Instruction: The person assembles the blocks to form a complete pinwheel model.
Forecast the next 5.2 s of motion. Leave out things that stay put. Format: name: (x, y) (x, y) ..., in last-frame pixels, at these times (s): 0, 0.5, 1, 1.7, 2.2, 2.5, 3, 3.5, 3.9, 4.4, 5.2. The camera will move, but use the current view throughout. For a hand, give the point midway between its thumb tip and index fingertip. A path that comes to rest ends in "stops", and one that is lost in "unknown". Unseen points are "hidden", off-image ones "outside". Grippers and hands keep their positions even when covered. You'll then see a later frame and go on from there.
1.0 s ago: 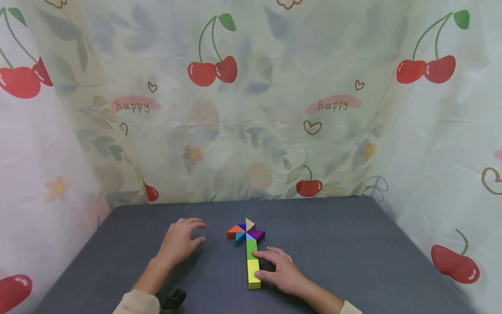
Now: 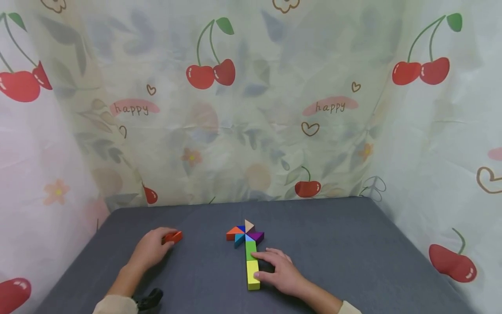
orange triangular block: (173, 236) (172, 239) (182, 235) (201, 232) (211, 232) (220, 235) (232, 246) (236, 251) (236, 252) (239, 249) (242, 245)
left hand: (179, 235) (177, 239) (187, 235) (206, 232) (216, 232) (225, 235) (237, 244) (240, 251) (238, 253) (241, 251) (243, 249)

